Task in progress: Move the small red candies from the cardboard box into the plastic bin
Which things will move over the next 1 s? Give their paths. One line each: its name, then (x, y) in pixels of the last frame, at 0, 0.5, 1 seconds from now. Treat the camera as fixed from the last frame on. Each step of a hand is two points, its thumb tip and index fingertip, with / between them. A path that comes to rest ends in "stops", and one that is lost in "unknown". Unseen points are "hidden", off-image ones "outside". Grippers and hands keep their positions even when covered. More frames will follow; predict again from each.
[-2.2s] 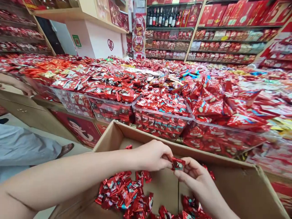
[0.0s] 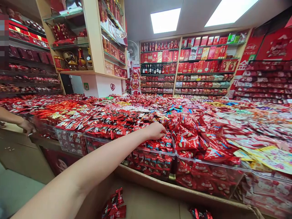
left hand: (165, 136)/(166, 136) (173, 139)/(177, 136) (166, 204)/(177, 211)

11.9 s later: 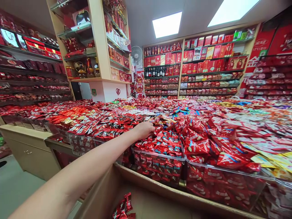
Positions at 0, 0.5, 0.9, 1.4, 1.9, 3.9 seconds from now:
left hand: (153, 133)/(153, 135) (153, 137)/(154, 137) (162, 160)/(167, 157) outside outside unknown

